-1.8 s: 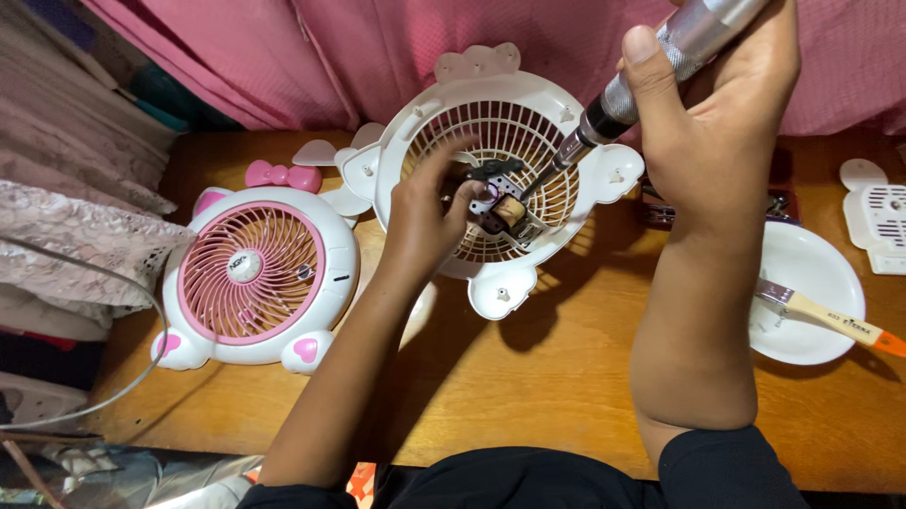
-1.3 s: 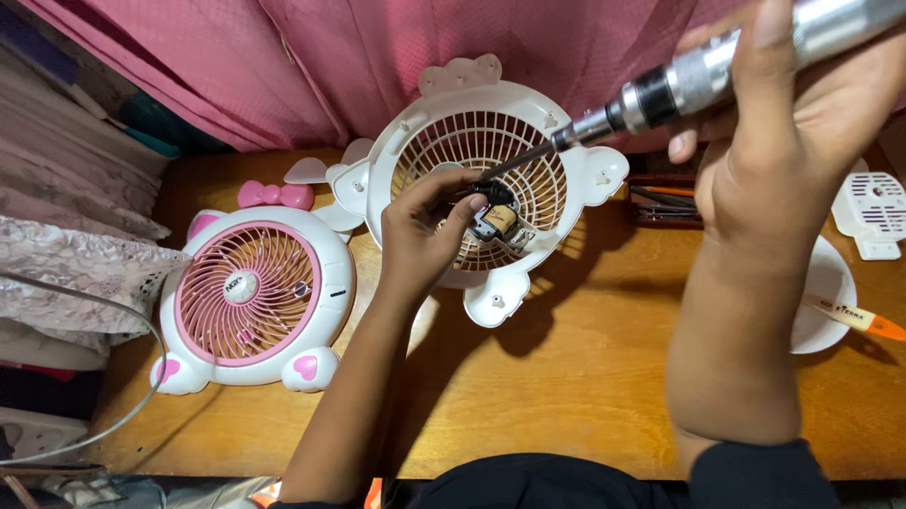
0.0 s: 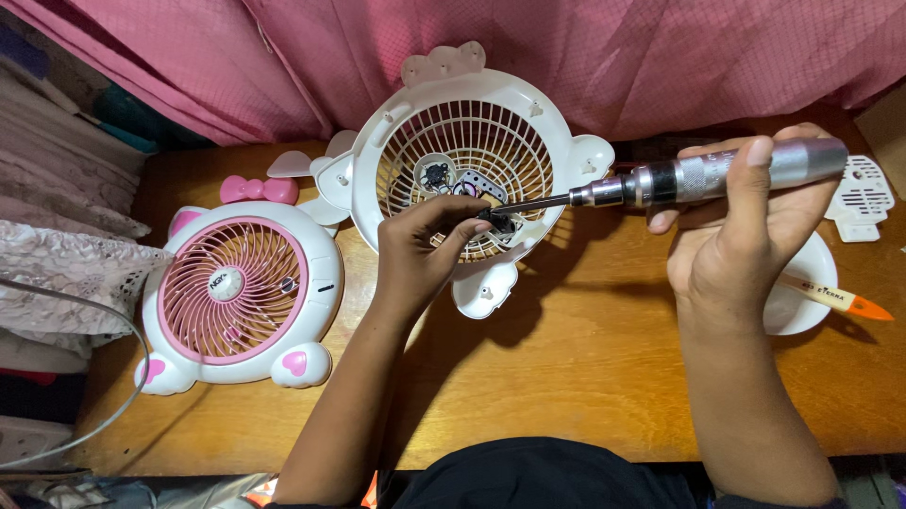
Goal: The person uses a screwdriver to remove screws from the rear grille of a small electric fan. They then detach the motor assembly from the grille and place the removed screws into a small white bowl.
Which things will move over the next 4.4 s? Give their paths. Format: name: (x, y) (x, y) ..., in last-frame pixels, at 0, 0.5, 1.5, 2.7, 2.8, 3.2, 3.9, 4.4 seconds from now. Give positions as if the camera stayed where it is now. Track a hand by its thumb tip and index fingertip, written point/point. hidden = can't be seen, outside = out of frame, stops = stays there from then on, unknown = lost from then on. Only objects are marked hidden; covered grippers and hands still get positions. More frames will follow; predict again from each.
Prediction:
silver electric screwdriver: (694, 178) (680, 184) (678, 185) (772, 188) (754, 193) (651, 230) (661, 217) (787, 154)
black motor bracket: (497, 222) (494, 223) (492, 220) (494, 209) (495, 210) (496, 208) (498, 211) (507, 204)
left hand: (482, 223)/(482, 204) (479, 222)/(479, 202) (473, 218)/(475, 197) (477, 212)/(475, 192) (478, 211)/(476, 191) (478, 212)/(476, 193) (482, 211)/(480, 193) (486, 207)/(486, 186)
right hand: (752, 148)/(770, 146) (732, 156)/(752, 152) (731, 153)/(744, 155) (806, 184)/(870, 185) (781, 191)/(838, 193) (630, 234)/(686, 238) (656, 215)/(689, 207) (849, 123)/(877, 126)

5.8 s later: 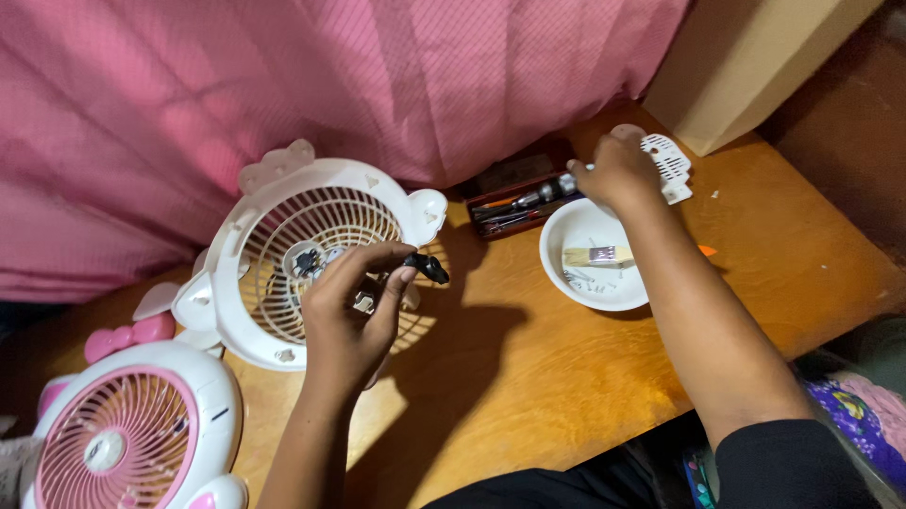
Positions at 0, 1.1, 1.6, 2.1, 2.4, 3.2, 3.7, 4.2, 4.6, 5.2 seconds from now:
silver electric screwdriver: (563, 185) (533, 208) stops
black motor bracket: (426, 266) (341, 304) (355, 301) (366, 325) (339, 293) (352, 298) (359, 330) (345, 325) (356, 331) (354, 339)
left hand: (408, 270)/(404, 252) (325, 308)/(315, 304) (340, 324)/(340, 314) (337, 323)/(334, 314) (338, 323)/(336, 319) (335, 324)/(333, 318) (337, 325)/(334, 316) (330, 325)/(330, 316) (333, 316)/(330, 316) (341, 323)/(334, 318)
right hand: (571, 166)/(602, 155) (338, 333)/(327, 290) (344, 294)/(329, 269) (367, 311)/(359, 301) (387, 333)/(345, 303) (379, 315)/(349, 283) (380, 339)/(361, 309) (408, 361)/(354, 335) (406, 364)/(375, 336) (372, 345)/(327, 327)

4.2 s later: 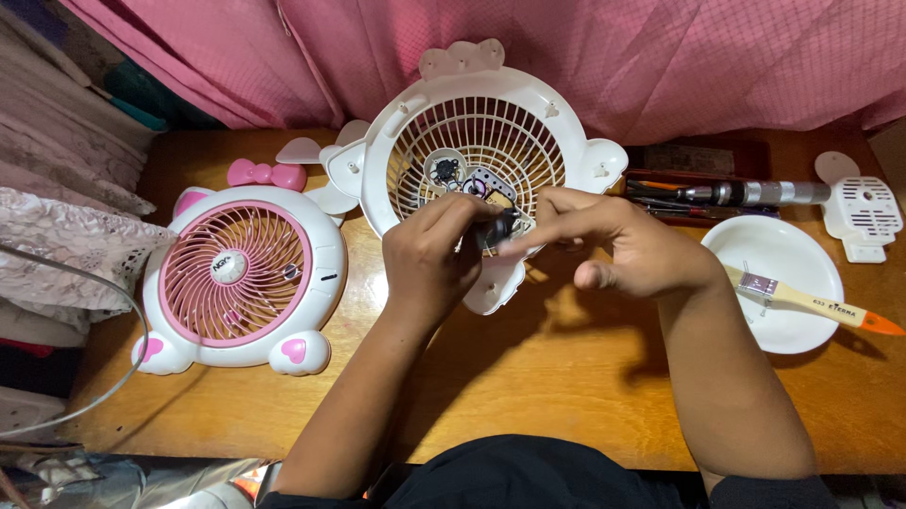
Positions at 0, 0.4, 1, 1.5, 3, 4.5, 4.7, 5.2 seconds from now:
black motor bracket: (498, 229) (507, 240) (505, 247) (507, 189) (508, 210) stops
left hand: (481, 222)/(491, 214) (491, 215)/(491, 214) (488, 225)/(489, 217) (492, 230)/(496, 214) (517, 224)/(513, 219) (522, 230)/(515, 210) (520, 234)/(517, 218) (521, 237)/(520, 229)
right hand: (572, 294)/(505, 243) (548, 294)/(515, 253) (522, 261)/(500, 223) (524, 217)/(527, 211) (523, 212)/(527, 199) (522, 218)/(523, 205) stops

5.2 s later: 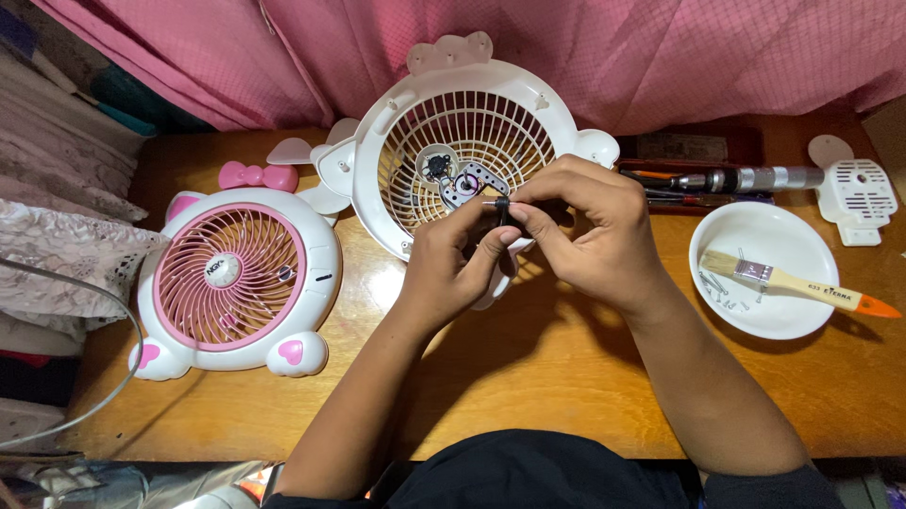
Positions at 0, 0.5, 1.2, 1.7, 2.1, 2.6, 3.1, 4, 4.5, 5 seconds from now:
left hand: (514, 230)/(513, 222) (518, 232)/(510, 215) (510, 220)/(504, 205) (512, 219)/(500, 199) (508, 216)/(494, 197) (506, 214)/(493, 196) (507, 216)/(492, 192) (511, 215)/(495, 191) (498, 211)/(489, 198) (493, 207)/(488, 208)

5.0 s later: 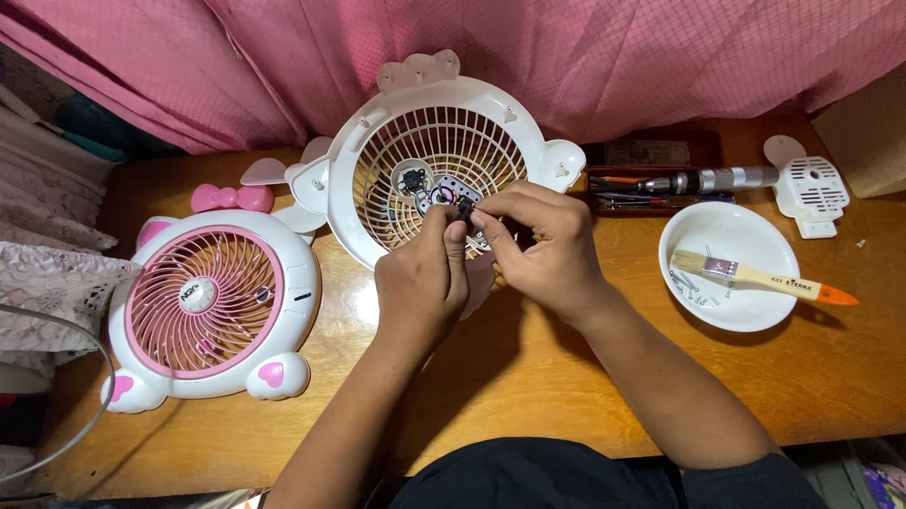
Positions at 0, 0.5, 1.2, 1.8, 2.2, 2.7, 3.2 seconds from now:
black motor bracket: (462, 211) (459, 219) (459, 211) (450, 208) (475, 212) (595, 254) (631, 261)
long metal screw: hidden (473, 218) (479, 212) (473, 206) (523, 212) (714, 239) hidden
left hand: (462, 222)/(457, 223) (461, 225)/(459, 221) (459, 221)/(462, 226) (445, 212)/(462, 227) (480, 220)/(480, 228) (600, 267)/(610, 244) (628, 278)/(645, 253)
right hand: (479, 218)/(480, 212) (481, 211)/(482, 235) (478, 216)/(476, 201) (484, 210)/(487, 205) (538, 218)/(538, 209) (710, 247)/(709, 232) (663, 245)/(673, 226)

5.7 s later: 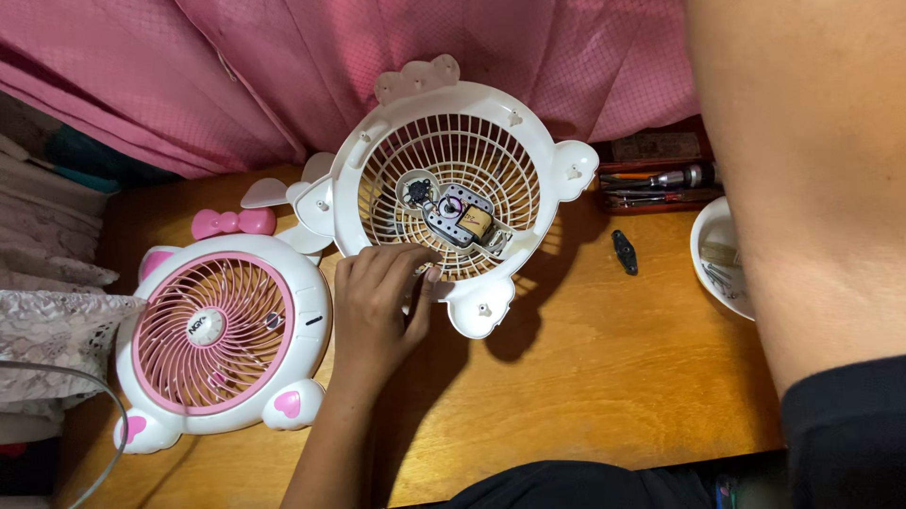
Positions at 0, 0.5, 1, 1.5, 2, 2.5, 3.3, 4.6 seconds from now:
metal fan motor with coil: (462, 216) (462, 216) (462, 216) (453, 218) (456, 192) (494, 189) (508, 182) (519, 164)
white rear fan grille: (444, 187) (444, 187) (444, 187) (444, 187) (444, 187) (444, 187) (462, 208) (448, 203)
left hand: (433, 270)/(429, 258) (434, 270)/(431, 261) (435, 285)/(436, 276) (435, 286)/(442, 279) (441, 284)/(438, 281) (434, 278)/(437, 266) (419, 232)/(424, 236) (426, 209)/(422, 201)

